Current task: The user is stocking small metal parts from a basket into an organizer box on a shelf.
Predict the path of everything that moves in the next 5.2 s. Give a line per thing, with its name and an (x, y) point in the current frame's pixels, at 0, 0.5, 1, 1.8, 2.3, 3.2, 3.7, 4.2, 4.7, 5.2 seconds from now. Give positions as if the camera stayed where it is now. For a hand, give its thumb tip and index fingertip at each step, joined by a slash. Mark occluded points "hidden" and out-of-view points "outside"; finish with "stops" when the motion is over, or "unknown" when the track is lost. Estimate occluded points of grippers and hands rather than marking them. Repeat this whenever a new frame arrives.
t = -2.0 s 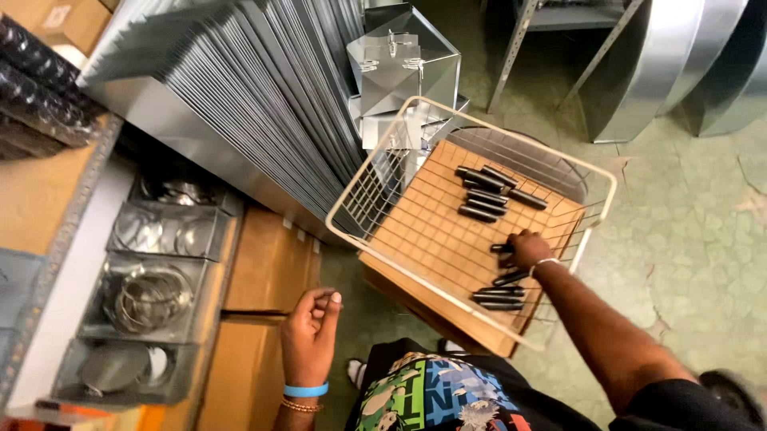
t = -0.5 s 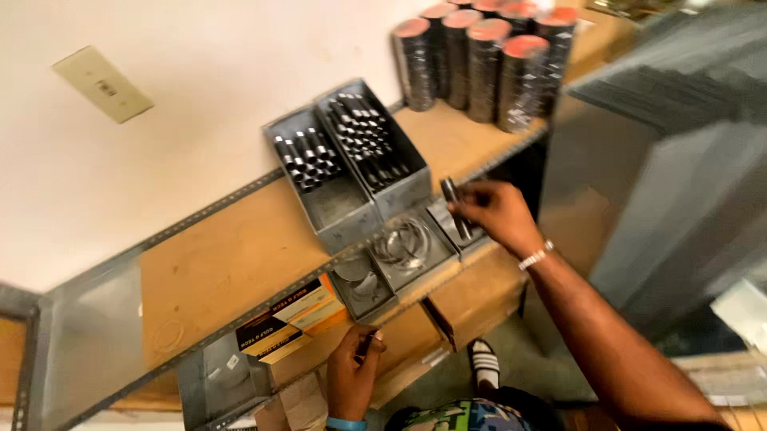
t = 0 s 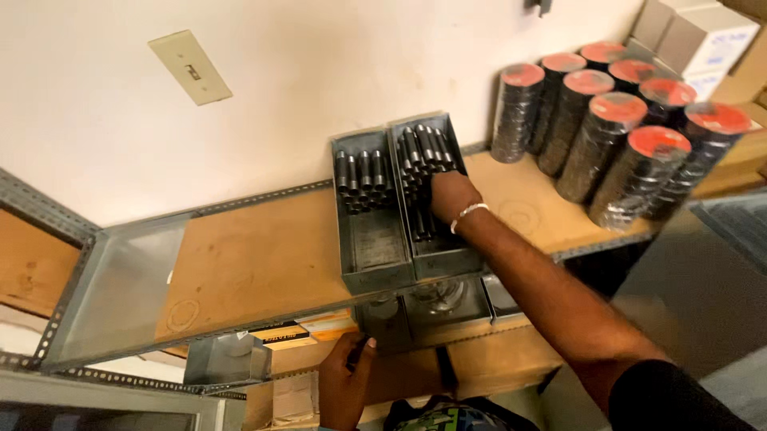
short black pipe nipple: hidden hidden hidden outside outside (446, 199) hidden hidden hidden hidden
left hand: (371, 340)/(372, 342) (400, 350)/(401, 356) outside outside outside (361, 365)/(363, 365) (380, 335)/(380, 340) (458, 415)/(457, 412) outside outside
right hand: (441, 194)/(441, 197) (562, 239)/(558, 221) outside outside outside (458, 187)/(458, 185) (465, 181)/(469, 184) outside outside outside

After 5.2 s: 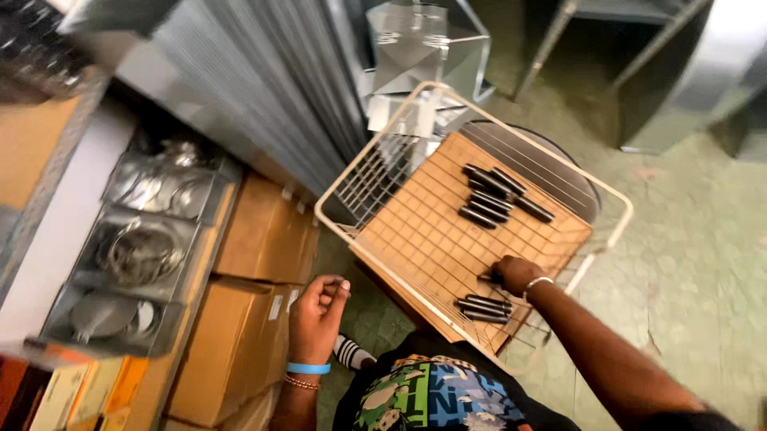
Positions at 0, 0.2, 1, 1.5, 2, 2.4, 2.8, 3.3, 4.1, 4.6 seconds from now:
short black pipe nipple: (494, 279) (469, 243) (148, 205) outside hidden hidden hidden hidden hidden hidden
short black pipe nipple: (489, 302) (489, 302) (489, 302) (489, 302) (489, 302) (489, 302) (489, 302) (480, 294) (407, 229) (82, 199)
left hand: (345, 285)/(346, 287) (303, 291)/(304, 291) (53, 370)/(57, 368) (13, 367)/(27, 367) (47, 350)/(66, 349) (173, 310)/(178, 311) (264, 285)/(266, 288) (346, 280)/(347, 282) (256, 300)/(258, 300) (137, 349)/(143, 349)
right hand: (504, 279)/(492, 278) (469, 254)/(466, 241) (99, 225)/(107, 208) outside outside (306, 166)/(303, 151) (472, 254)/(470, 242) (476, 297)/(475, 290) (408, 236)/(412, 231) (111, 200)/(127, 200)

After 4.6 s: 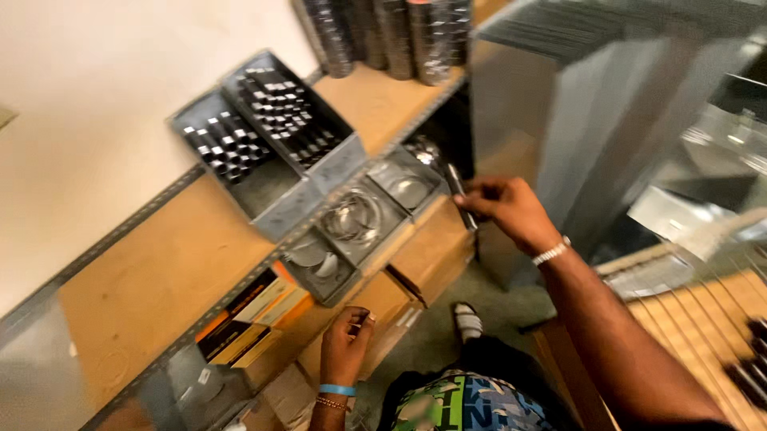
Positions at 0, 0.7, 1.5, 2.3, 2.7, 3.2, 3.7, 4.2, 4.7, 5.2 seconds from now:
short black pipe nipple: (461, 198) (290, 143) hidden hidden hidden hidden hidden hidden hidden hidden
short black pipe nipple: outside outside outside outside outside (690, 360) (461, 221) (228, 131) (204, 121) hidden
left hand: (371, 317)/(371, 318) (311, 275)/(310, 279) (411, 294)/(409, 295) (567, 364)/(557, 364) (573, 389)/(562, 386) (499, 349)/(491, 349) (366, 323)/(365, 324) (315, 302)/(320, 309) (309, 304)/(312, 312) (407, 297)/(404, 298)
right hand: (456, 201)/(463, 206) (286, 145)/(300, 136) (577, 238)/(583, 220) outside outside (666, 349)/(671, 343) (460, 214)/(464, 215) (220, 142)/(244, 125) (233, 104)/(226, 89) (586, 267)/(597, 249)

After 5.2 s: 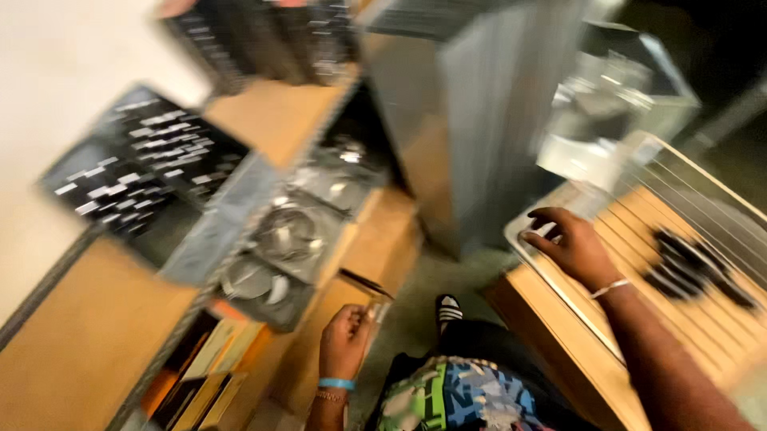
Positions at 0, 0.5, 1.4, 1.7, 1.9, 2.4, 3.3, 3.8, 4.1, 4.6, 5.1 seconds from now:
short black pipe nipple: (661, 403) (661, 403) (641, 334) (594, 291) (516, 270) (258, 230) (91, 157) hidden hidden hidden hidden
short black pipe nipple: (675, 294) (675, 294) (675, 294) (675, 294) (675, 294) (675, 294) (675, 294) (675, 294) (675, 294) (665, 285) (627, 273)
left hand: (371, 314)/(369, 315) (474, 319)/(467, 321) (509, 372)/(500, 373) (462, 362)/(453, 362) (397, 355)/(386, 346) (285, 378)/(273, 373) (245, 394)/(245, 394) (344, 327)/(343, 325) (416, 309)/(413, 308) (470, 313)/(463, 313) (458, 324)/(451, 322)
right hand: (525, 238)/(530, 219) (644, 393)/(641, 357) (632, 345)/(639, 334) (578, 290)/(584, 283) (507, 266)/(513, 269) (266, 226)/(293, 222) (91, 150)/(99, 146) (444, 198)/(438, 181) (614, 260)/(616, 243) (654, 308)/(662, 287) (613, 283)/(623, 274)

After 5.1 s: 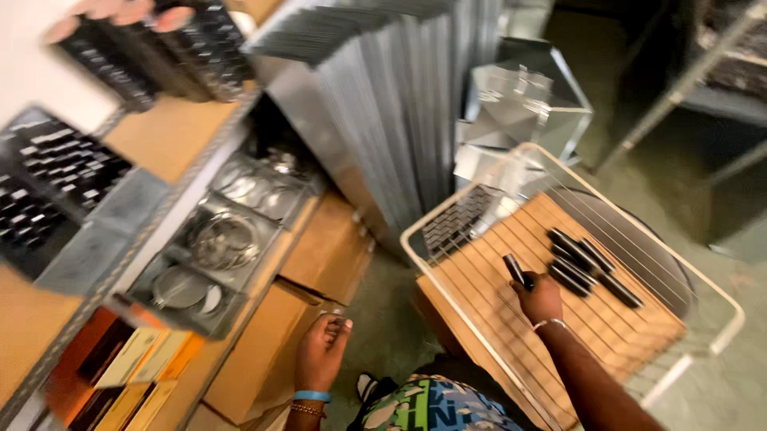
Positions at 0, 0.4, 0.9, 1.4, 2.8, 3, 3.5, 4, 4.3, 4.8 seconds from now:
short black pipe nipple: (518, 272) (381, 217) (85, 205) outside hidden hidden hidden hidden hidden hidden
short black pipe nipple: (569, 281) (569, 281) (569, 281) (569, 281) (569, 281) (569, 281) (551, 293) (452, 236) (315, 210) (24, 181)
left hand: (348, 325)/(346, 324) (273, 343)/(271, 343) (173, 379)/(182, 382) (134, 394)/(147, 399) (336, 307)/(336, 304) (357, 307)/(356, 308) (360, 319)/(358, 322) (305, 330)/(305, 324) (232, 364)/(234, 360) (173, 393)/(179, 395)
right hand: (510, 281)/(522, 274) (389, 222)/(390, 219) (104, 210)/(132, 201) outside (555, 284)/(563, 272) (550, 301)/(562, 271) (545, 293)/(551, 289) (448, 238)/(456, 223) (308, 213)/(321, 192) (19, 188)/(31, 162)

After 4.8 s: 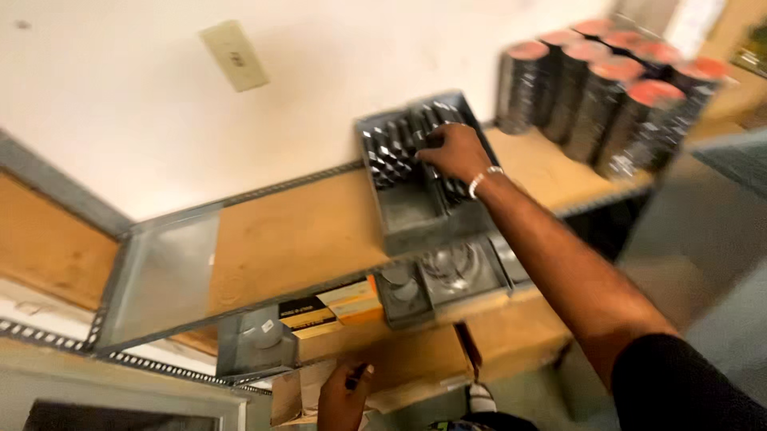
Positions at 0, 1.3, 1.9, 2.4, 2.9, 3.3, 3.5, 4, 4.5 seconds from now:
short black pipe nipple: outside outside outside outside (653, 353) (538, 175) (490, 140) (467, 104) hidden
left hand: (369, 367)/(366, 367) (507, 396)/(506, 391) outside outside (449, 379)/(446, 377) (410, 337)/(407, 339) (400, 324)/(399, 328) (400, 304)/(394, 307) (455, 336)/(453, 335)
right hand: (417, 156)/(432, 139) outside outside outside (640, 347)/(647, 335) (529, 176)/(533, 167) (483, 146)/(494, 155) (465, 109)/(468, 103) (648, 310)/(644, 290)

